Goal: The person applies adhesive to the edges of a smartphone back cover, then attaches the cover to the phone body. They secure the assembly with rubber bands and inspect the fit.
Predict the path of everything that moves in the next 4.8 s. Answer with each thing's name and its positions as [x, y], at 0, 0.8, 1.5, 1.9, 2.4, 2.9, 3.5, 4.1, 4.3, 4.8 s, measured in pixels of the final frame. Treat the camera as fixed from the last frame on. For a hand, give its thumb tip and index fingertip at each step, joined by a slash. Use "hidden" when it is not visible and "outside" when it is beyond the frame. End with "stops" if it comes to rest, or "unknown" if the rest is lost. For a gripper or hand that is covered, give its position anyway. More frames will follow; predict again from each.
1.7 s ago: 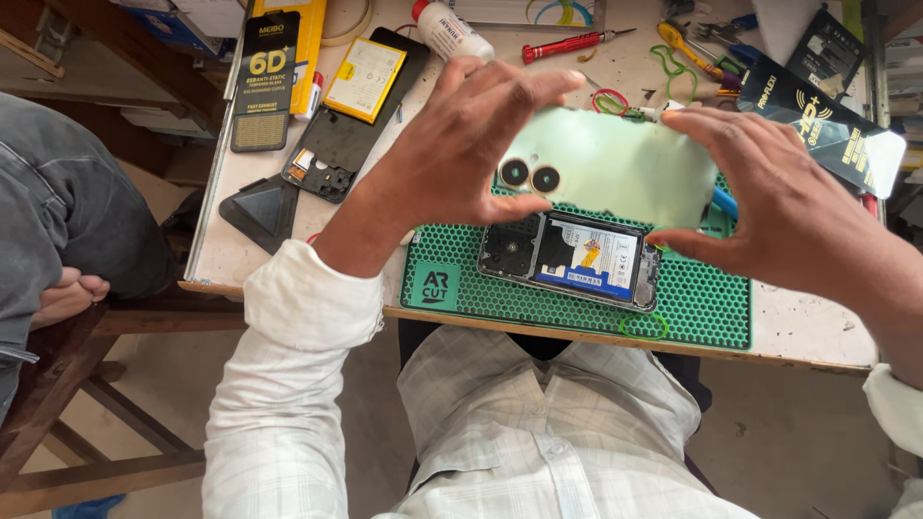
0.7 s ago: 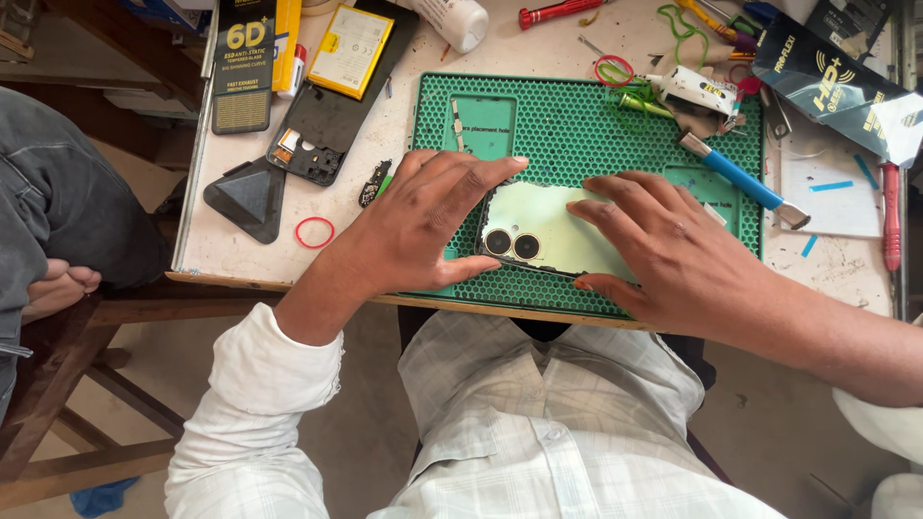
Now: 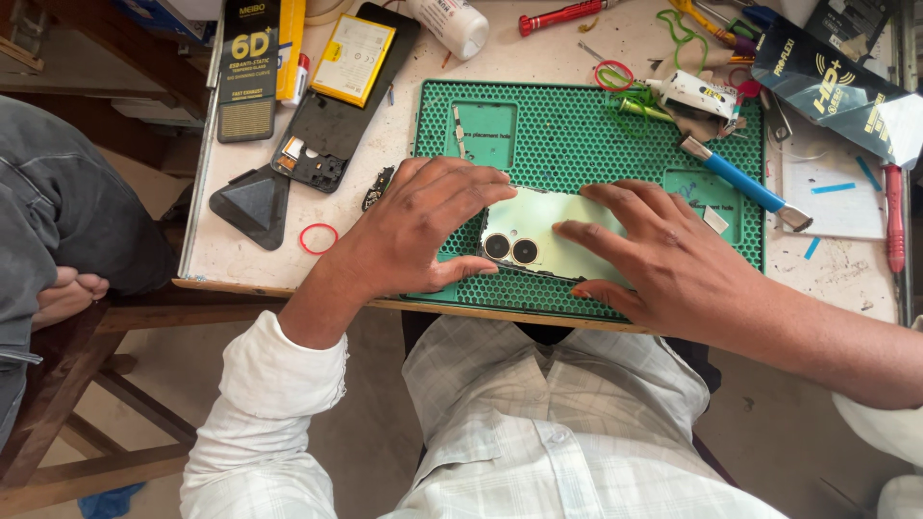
mint green phone back cover: [567, 235] [567, 233] [571, 238] [594, 241] [609, 233] [608, 234] [596, 240] [607, 204] [604, 200] [587, 198]
smartphone body: [565, 242] [565, 242] [568, 243] [586, 249] [600, 244] [600, 243] [591, 247] [603, 213] [601, 208] [584, 206]
left hand: [493, 274]/[511, 188] [489, 272]/[506, 187] [520, 278]/[549, 194] [545, 271]/[565, 199] [555, 264]/[574, 200] [553, 270]/[578, 198] [558, 278]/[584, 208] [563, 230]/[564, 186] [557, 211]/[563, 185] [556, 213]/[561, 187]
right hand: [583, 293]/[558, 226] [583, 291]/[548, 239] [583, 293]/[552, 248] [602, 287]/[584, 228] [671, 294]/[665, 212] [670, 292]/[668, 234] [655, 299]/[659, 248] [679, 233]/[670, 199] [674, 228]/[671, 201] [609, 227]/[599, 187]

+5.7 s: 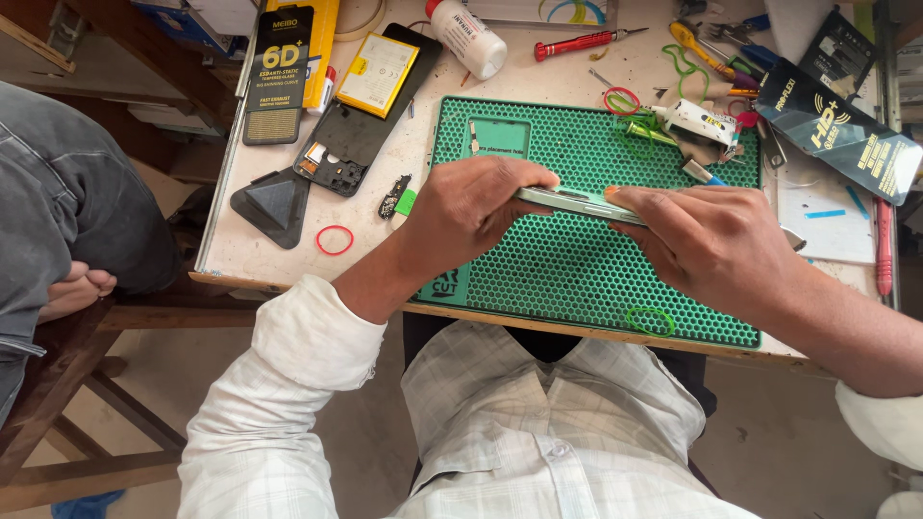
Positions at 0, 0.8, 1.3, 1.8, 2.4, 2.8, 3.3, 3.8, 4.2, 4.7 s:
mint green phone back cover: [598, 203] [620, 185] [617, 169] [584, 163] [600, 166] stops
smartphone body: [598, 208] [620, 188] [617, 169] [584, 163] [600, 163] stops
left hand: [543, 205]/[549, 174] [552, 195]/[525, 96] [537, 197]/[561, 150] [535, 151]/[529, 148] [598, 118]/[592, 50] [628, 141]/[636, 103] [621, 145]/[633, 108] [618, 148]/[644, 121] stops
right hand: [634, 228]/[617, 198] [647, 201]/[632, 172] [622, 204]/[611, 170] [590, 228]/[610, 160] [652, 104]/[661, 84] [660, 110]/[677, 100] [660, 117]/[671, 96] [670, 103]/[676, 99] [679, 98]/[669, 99] [671, 105]/[669, 98]

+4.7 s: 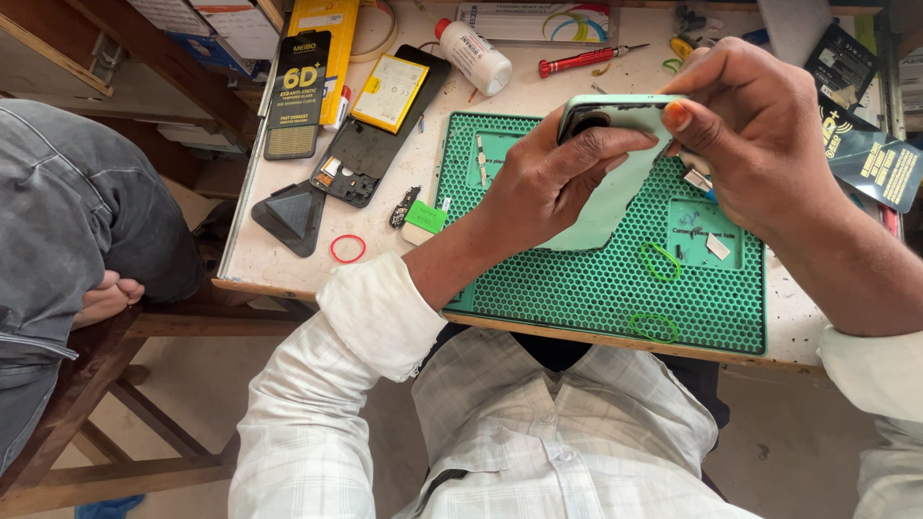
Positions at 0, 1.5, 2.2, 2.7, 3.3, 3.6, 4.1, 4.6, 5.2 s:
mint green phone back cover: [606, 179] [590, 166] [587, 163] [588, 165] [596, 177] [595, 180] [599, 182] [629, 191] [632, 203]
smartphone body: [606, 176] [590, 163] [587, 160] [588, 162] [596, 174] [595, 177] [599, 179] [629, 188] [640, 184]
green rubber band: [653, 326] [653, 326] [650, 330] [627, 207] [640, 154] [632, 176] [628, 205] [799, 96] [653, 166]
left hand: [623, 162]/[648, 138] [614, 139]/[627, 102] [610, 135]/[624, 99] [611, 138]/[624, 108] [626, 169]/[644, 130] [621, 165]/[631, 143] [622, 170]/[633, 147] [646, 190]/[651, 105] [665, 182]/[625, 112]
right hand: [671, 117]/[670, 111] [666, 236]/[683, 181] [639, 324]/[637, 307] [640, 209]/[638, 193] [633, 159]/[661, 143] [631, 190]/[646, 181] [672, 221]/[659, 234] [740, 145]/[754, 69] [661, 213]/[673, 99]

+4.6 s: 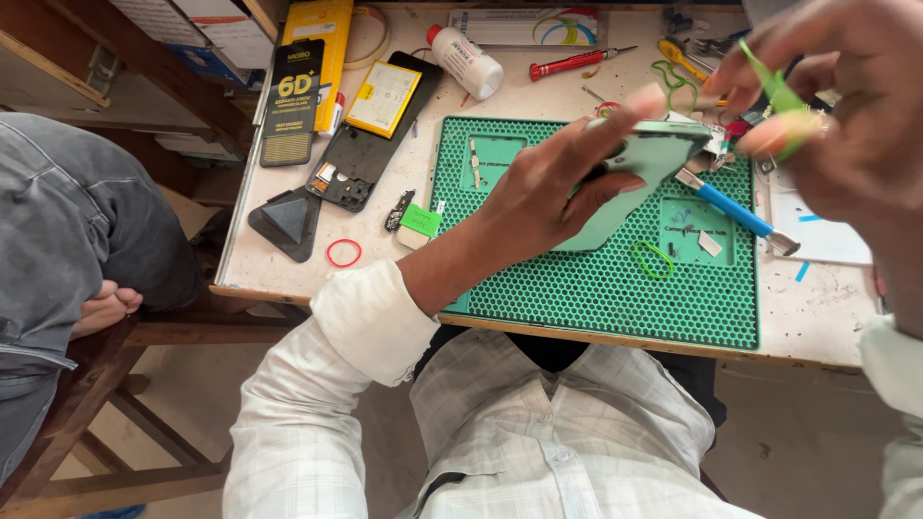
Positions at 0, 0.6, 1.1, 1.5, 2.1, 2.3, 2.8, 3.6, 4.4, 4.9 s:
mint green phone back cover: [620, 190] [624, 203] [625, 187] [626, 189] [592, 170] [617, 166] [537, 223] [635, 200] [591, 176] [611, 177]
smartphone body: [620, 187] [631, 184] [625, 180] [626, 183] [593, 167] [617, 161] [533, 211] [636, 197] [592, 173] [615, 170]
green rubber band: [776, 94] [640, 165] [671, 142] [673, 148] [749, 118] [776, 114] [687, 231] hidden hidden hidden
left hand: [637, 190]/[640, 106] [656, 181]/[615, 114] [648, 182]/[628, 111] [665, 172]/[663, 134] [596, 101]/[592, 96] [632, 161]/[616, 124] [668, 210]/[701, 153] [644, 199]/[648, 183] [562, 114]/[555, 71] [579, 115]/[583, 100]
right hand: [726, 143]/[738, 68] [653, 212]/[661, 99] [722, 182]/[707, 132] [713, 182]/[709, 137] [868, 218]/[867, 111] outside/[812, 113] [684, 228]/[684, 169] [652, 223]/[672, 207] [614, 188]/[607, 173] [629, 183]/[635, 161]

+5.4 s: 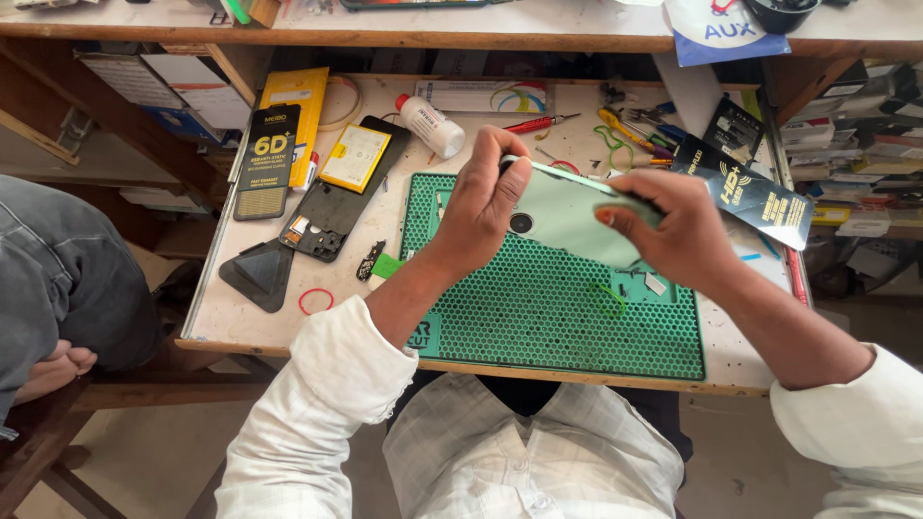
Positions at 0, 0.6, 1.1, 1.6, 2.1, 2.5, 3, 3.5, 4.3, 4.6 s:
mint green phone back cover: [574, 215] [579, 180] [581, 175] [575, 185] [580, 209] [580, 213] [581, 203] [567, 208] [539, 289] [570, 242]
smartphone body: [574, 211] [579, 175] [581, 169] [575, 180] [587, 201] [586, 206] [581, 198] [567, 205] [539, 295] [570, 245]
left hand: [523, 162]/[519, 163] [532, 163]/[519, 145] [556, 183]/[544, 164] [568, 203]/[559, 165] [594, 223]/[572, 191] [596, 230]/[575, 193] [574, 203]/[549, 177] [561, 196]/[539, 167] [573, 250]/[610, 219] [548, 252]/[608, 184]
right hand: [597, 219]/[602, 192] [602, 177]/[613, 150] [585, 176]/[604, 135] [597, 172]/[617, 150] [584, 214]/[588, 181] [581, 224]/[590, 192] [616, 181]/[598, 164] [618, 178]/[604, 157] [589, 265]/[587, 236] [591, 230]/[598, 206]

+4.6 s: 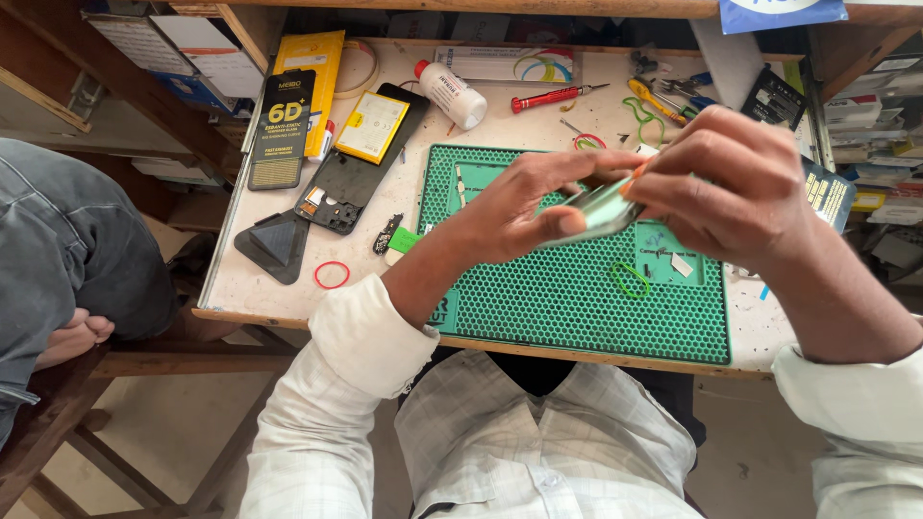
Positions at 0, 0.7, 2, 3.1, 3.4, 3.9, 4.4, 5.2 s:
mint green phone back cover: [594, 219] [590, 186] hidden hidden hidden hidden hidden hidden
smartphone body: [594, 222] [590, 187] [553, 167] [591, 201] [590, 200] [561, 179] [554, 202] [512, 159]
green rubber band: hidden hidden [521, 238] [534, 255] [534, 256] [518, 249] [509, 267] [507, 242]
green rubber band: [629, 280] [629, 280] hidden [621, 115] [569, 129] [586, 146] [584, 160] [683, 115]
left hand: [574, 228]/[637, 159] [594, 194]/[610, 155] [569, 152]/[562, 104] [600, 209]/[606, 164] [597, 203]/[603, 140] [565, 168]/[568, 109] [567, 198]/[570, 141] [508, 90]/[506, 83]
right hand: [617, 207]/[626, 181] [609, 188]/[628, 150] [629, 230]/[633, 221] [655, 99]/[653, 76] [598, 125]/[590, 105] [655, 197]/[656, 187] [633, 195]/[646, 171] [882, 144]/[835, 137]

